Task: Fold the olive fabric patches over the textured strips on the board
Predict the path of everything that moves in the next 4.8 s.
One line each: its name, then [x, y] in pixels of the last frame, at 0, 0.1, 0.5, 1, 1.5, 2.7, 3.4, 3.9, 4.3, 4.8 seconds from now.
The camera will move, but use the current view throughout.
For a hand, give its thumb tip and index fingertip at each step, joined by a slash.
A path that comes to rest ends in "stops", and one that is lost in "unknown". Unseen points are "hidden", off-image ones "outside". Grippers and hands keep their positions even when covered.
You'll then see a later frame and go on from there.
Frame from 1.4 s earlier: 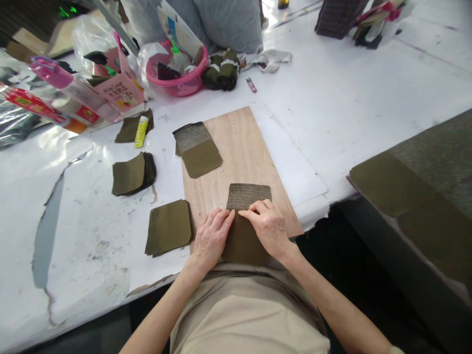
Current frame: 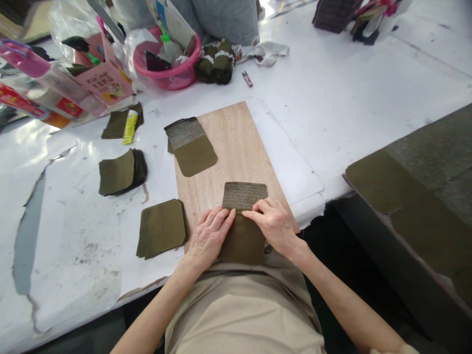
left hand: [226, 226]/[236, 211] [226, 226]/[237, 211] [228, 226]/[240, 211] [232, 226]/[243, 212] [234, 225]/[246, 212] [239, 225]/[253, 214] [239, 227]/[252, 219] [240, 228]/[251, 218] [240, 233]/[247, 222] [239, 232]/[246, 221]
right hand: [250, 216]/[243, 214] [251, 216]/[243, 214] [255, 217]/[249, 214] [254, 218]/[248, 215] [260, 217]/[253, 214] [266, 218]/[262, 216] [266, 216]/[264, 218] [268, 214]/[264, 212] [255, 216]/[252, 214] [252, 211]/[253, 216]

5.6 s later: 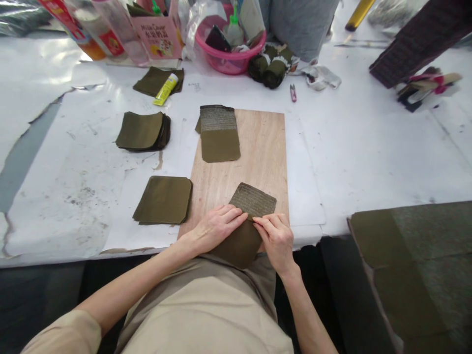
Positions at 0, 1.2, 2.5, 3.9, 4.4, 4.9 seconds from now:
left hand: [238, 225]/[246, 216] [243, 227]/[252, 220] [248, 228]/[258, 224] [249, 231]/[263, 226] [229, 220]/[240, 213] [223, 218]/[219, 220]
right hand: [257, 224]/[253, 220] [262, 227]/[256, 222] [268, 232]/[264, 227] [276, 236]/[266, 227] [277, 237]/[265, 227] [260, 229]/[260, 225]

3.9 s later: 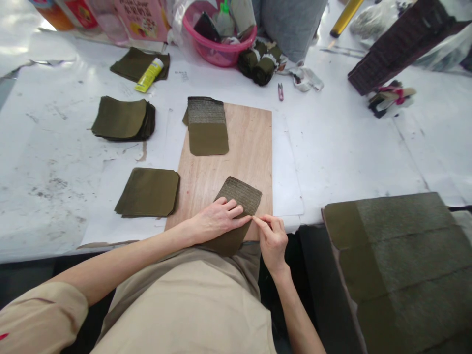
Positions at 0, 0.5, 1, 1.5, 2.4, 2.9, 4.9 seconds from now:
olive fabric patch: [226, 236] [224, 229] [222, 228] [221, 229] [170, 198] [151, 192] [150, 192]
left hand: [237, 221]/[249, 217] [218, 212]/[228, 204] [211, 210]/[208, 212] [211, 209]/[215, 205] [150, 182]/[160, 183] [130, 185]/[130, 174] unknown
right hand: [261, 225]/[252, 217] [261, 226]/[251, 218] [246, 219]/[246, 216] [243, 217]/[243, 221] [246, 214]/[252, 211] [246, 213]/[251, 211] unknown

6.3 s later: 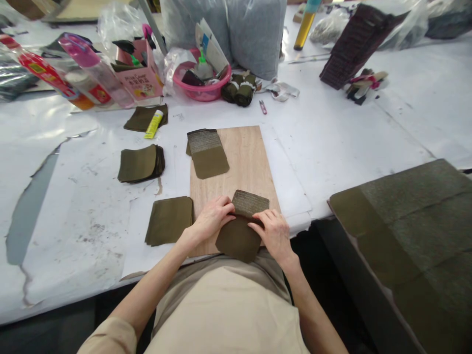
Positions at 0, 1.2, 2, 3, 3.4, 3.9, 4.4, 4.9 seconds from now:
left hand: [236, 216]/[232, 216] [233, 212]/[233, 215] [228, 215]/[235, 214] [228, 214]/[234, 214] [228, 215]/[235, 213] [229, 217]/[235, 213] [224, 218]/[232, 212] [232, 221]/[240, 212]
right hand: [250, 224]/[254, 220] [248, 218]/[242, 216] [248, 218]/[239, 213] stops

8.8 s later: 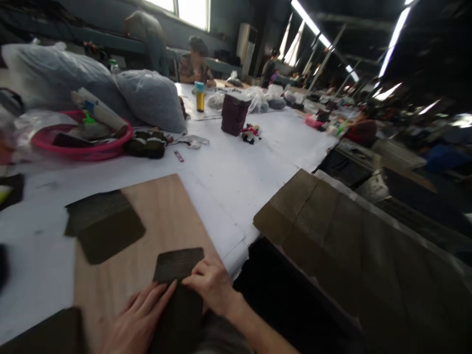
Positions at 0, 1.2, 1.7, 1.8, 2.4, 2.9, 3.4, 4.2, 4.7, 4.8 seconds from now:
left hand: [155, 311]/[179, 286] [165, 307]/[180, 282] [170, 307]/[184, 282] [170, 307]/[185, 282] [175, 300]/[188, 280] [176, 301]/[191, 280] [177, 301]/[193, 280] [160, 306]/[173, 286] [137, 315]/[147, 301] [145, 313]/[155, 300]
right hand: [187, 288]/[183, 284] [193, 282]/[187, 282] [197, 281]/[191, 282] [197, 281]/[191, 282] [201, 281]/[194, 281] [201, 281]/[196, 281] [204, 283]/[194, 281] [208, 284]/[195, 281] [194, 285]/[190, 281] [187, 288]/[187, 284]

